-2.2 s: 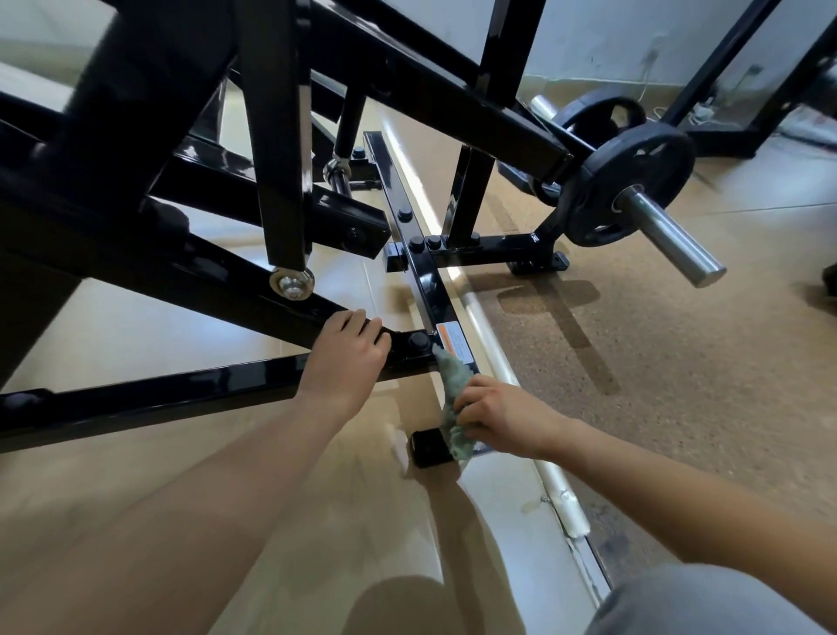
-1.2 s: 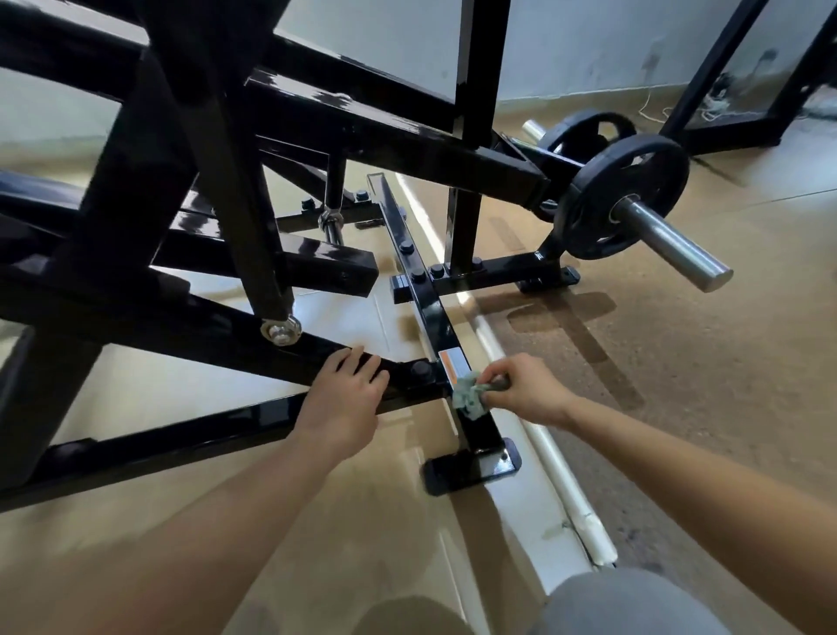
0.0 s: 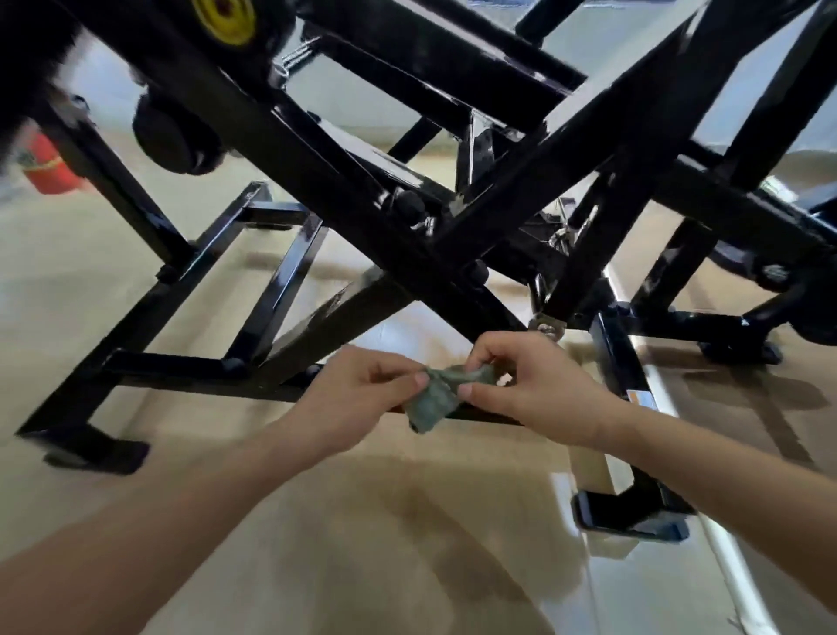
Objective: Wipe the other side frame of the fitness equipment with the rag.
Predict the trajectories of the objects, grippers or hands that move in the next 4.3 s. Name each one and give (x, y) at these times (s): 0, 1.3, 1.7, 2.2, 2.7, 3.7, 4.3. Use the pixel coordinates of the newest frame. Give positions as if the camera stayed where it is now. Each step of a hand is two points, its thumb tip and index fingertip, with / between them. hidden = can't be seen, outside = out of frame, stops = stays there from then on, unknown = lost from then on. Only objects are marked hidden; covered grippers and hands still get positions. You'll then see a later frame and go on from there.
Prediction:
green rag: (438, 393) (358, 317) (332, 344) (351, 321) (330, 334) (271, 378) (304, 358)
left hand: (419, 378)/(435, 384) (352, 296)/(360, 278) (316, 310)/(325, 303) (334, 305)/(349, 281) (312, 323)/(327, 299) (262, 379)/(263, 346) (307, 374)/(303, 329)
right hand: (456, 387)/(471, 385) (360, 342)/(367, 310) (341, 360)/(347, 324) (353, 354)/(364, 313) (346, 356)/(354, 318) (276, 390)/(283, 362) (317, 363)/(315, 349)

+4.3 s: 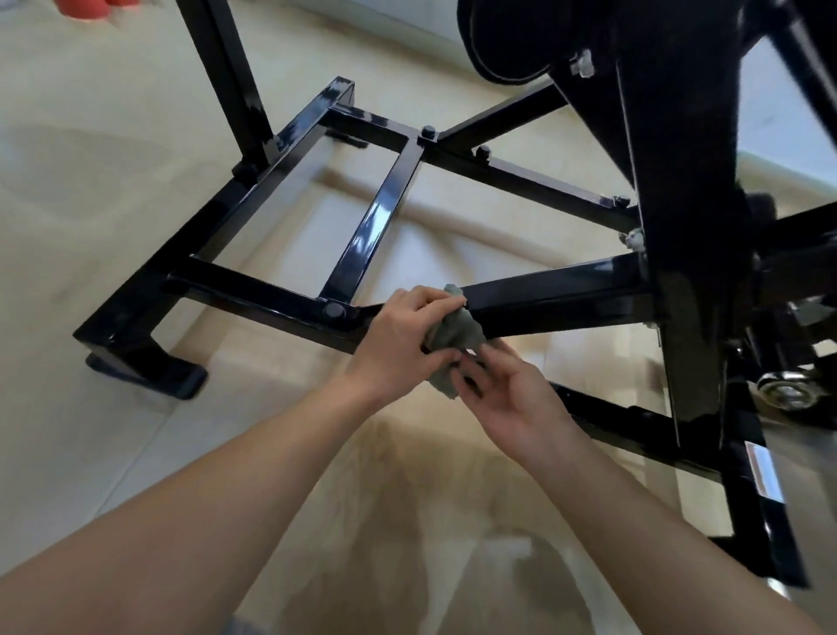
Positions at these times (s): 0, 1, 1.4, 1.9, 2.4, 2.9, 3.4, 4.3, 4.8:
green rag: (454, 335) (405, 321) (413, 324) (337, 330) (362, 319) (430, 325) (388, 325) (424, 309) (365, 317)
left hand: (454, 355)/(459, 300) (408, 327)/(401, 298) (410, 323)/(411, 300) (324, 329)/(332, 316) (360, 317)/(359, 306) (432, 335)/(423, 308) (392, 337)/(395, 319) (426, 320)/(433, 298) (361, 317)/(373, 300)
right hand: (476, 348)/(466, 327) (450, 317)/(454, 298) (443, 313)/(446, 294) (438, 312)/(448, 293) (439, 317)/(451, 294) (478, 298)/(466, 280) (472, 314)/(469, 301) (452, 317)/(458, 294) (414, 346)/(409, 306)

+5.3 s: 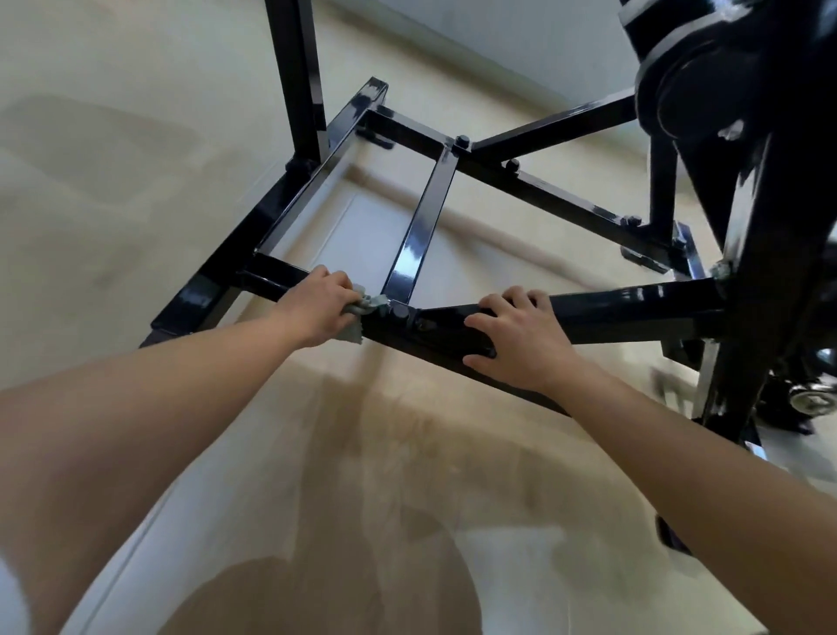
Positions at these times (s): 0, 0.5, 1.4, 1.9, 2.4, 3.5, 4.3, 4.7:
green rag: (358, 312) (361, 304) (325, 292) (337, 325) (297, 310) (390, 350) (349, 304) (345, 322)
left hand: (358, 311)/(358, 299) (365, 305)/(363, 293) (321, 293)/(323, 289) (334, 308)/(326, 305) (305, 304)/(289, 297) (351, 310)/(374, 336) (326, 270)/(342, 283) (348, 320)/(340, 308)
right hand: (464, 355)/(466, 319) (447, 348)/(436, 319) (442, 337)/(429, 309) (462, 337)/(450, 311) (478, 335)/(467, 309) stops

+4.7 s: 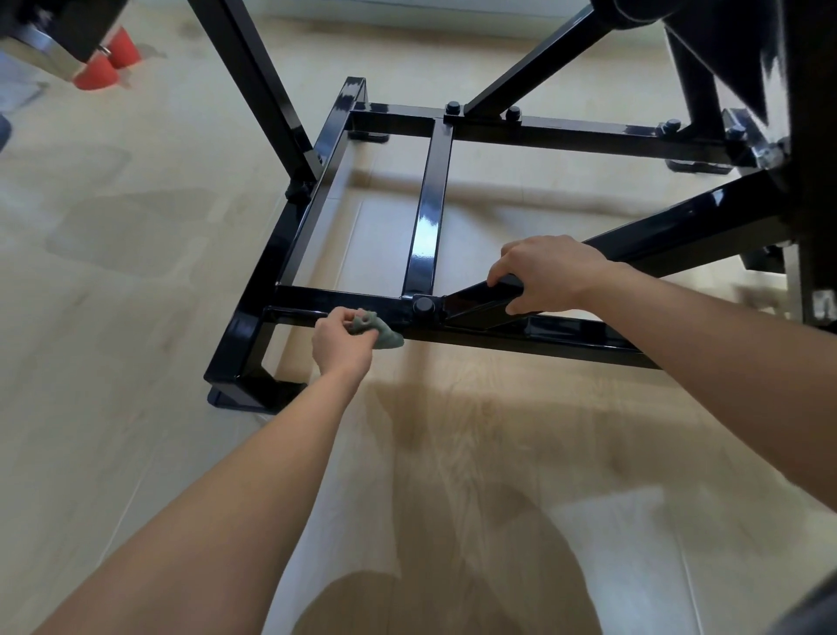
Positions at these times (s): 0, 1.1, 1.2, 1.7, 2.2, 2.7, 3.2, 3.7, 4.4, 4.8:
green rag: (374, 330) (361, 343) (365, 342) (357, 341) (447, 354) (440, 353) (449, 353) (373, 335) (397, 301) (372, 301)
left hand: (376, 327)/(365, 318) (317, 327)/(361, 337) (320, 321)/(369, 329) (305, 328)/(356, 332) (403, 341)/(459, 342) (384, 339)/(434, 342) (397, 340)/(446, 344) (349, 328)/(363, 334) (391, 310)/(387, 298) (374, 309)/(367, 300)
right hand: (505, 307)/(488, 288) (504, 307)/(487, 288) (505, 307)/(487, 288) (503, 305)/(488, 287) (505, 303)/(490, 287) (505, 302)/(490, 288) (505, 304)/(490, 289) (502, 308)/(485, 282) (468, 315)/(460, 295) (468, 313)/(459, 297)

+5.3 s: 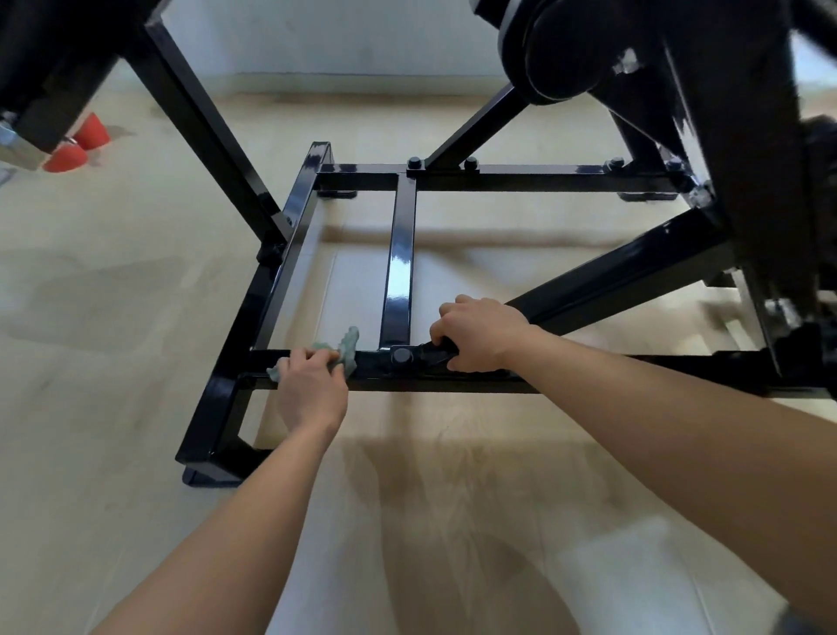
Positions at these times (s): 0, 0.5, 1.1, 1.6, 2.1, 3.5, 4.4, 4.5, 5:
green rag: (335, 354) (356, 358) (376, 380) (270, 354) (279, 291) (333, 327) (402, 225) (402, 231) (392, 251)
left hand: (337, 363)/(334, 356) (355, 370)/(350, 359) (373, 391)/(375, 383) (258, 354)/(255, 346) (273, 294)/(264, 283) (321, 338)/(315, 338) (341, 333)/(321, 348) (347, 336)/(324, 348) (352, 351)/(332, 347)
right hand: (444, 359)/(436, 345) (448, 358)/(438, 346) (417, 363)/(413, 341) (318, 380)/(321, 351) (314, 381)/(319, 356) (357, 325)/(344, 313) (402, 234)/(405, 208) (404, 241)/(403, 222) (394, 260)/(398, 245)

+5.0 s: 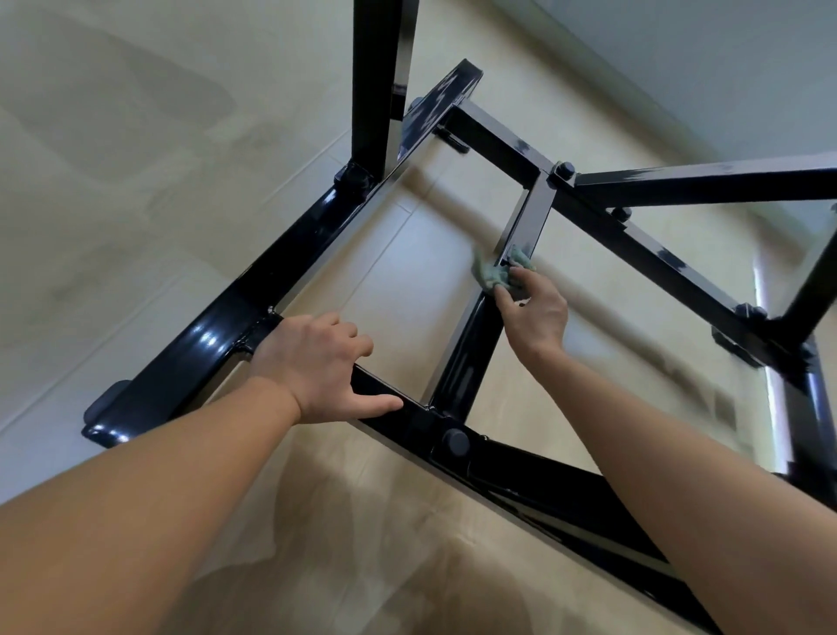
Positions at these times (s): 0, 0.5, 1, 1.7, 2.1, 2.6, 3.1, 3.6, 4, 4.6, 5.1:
green rag: (500, 272) (506, 245) (464, 319) (378, 378) (252, 299) (376, 157) (388, 55) (387, 33) (377, 121) (363, 104) (383, 73)
left hand: (403, 398)/(368, 352) (406, 395)/(370, 349) (407, 394)/(367, 345) (248, 352)/(254, 289) (243, 373)/(212, 329) (247, 346)/(227, 301) (244, 345)/(227, 301) (243, 346)/(226, 308) stops
right hand: (496, 286)/(509, 268) (514, 254)/(520, 245) (466, 336)/(467, 325) (377, 396)/(375, 388) (265, 335)/(249, 304) (375, 168)/(387, 157) (384, 62)/(407, 44) (382, 28)/(403, 24) (378, 118)/(396, 117) (354, 111)/(356, 115) (355, 67)/(387, 68)

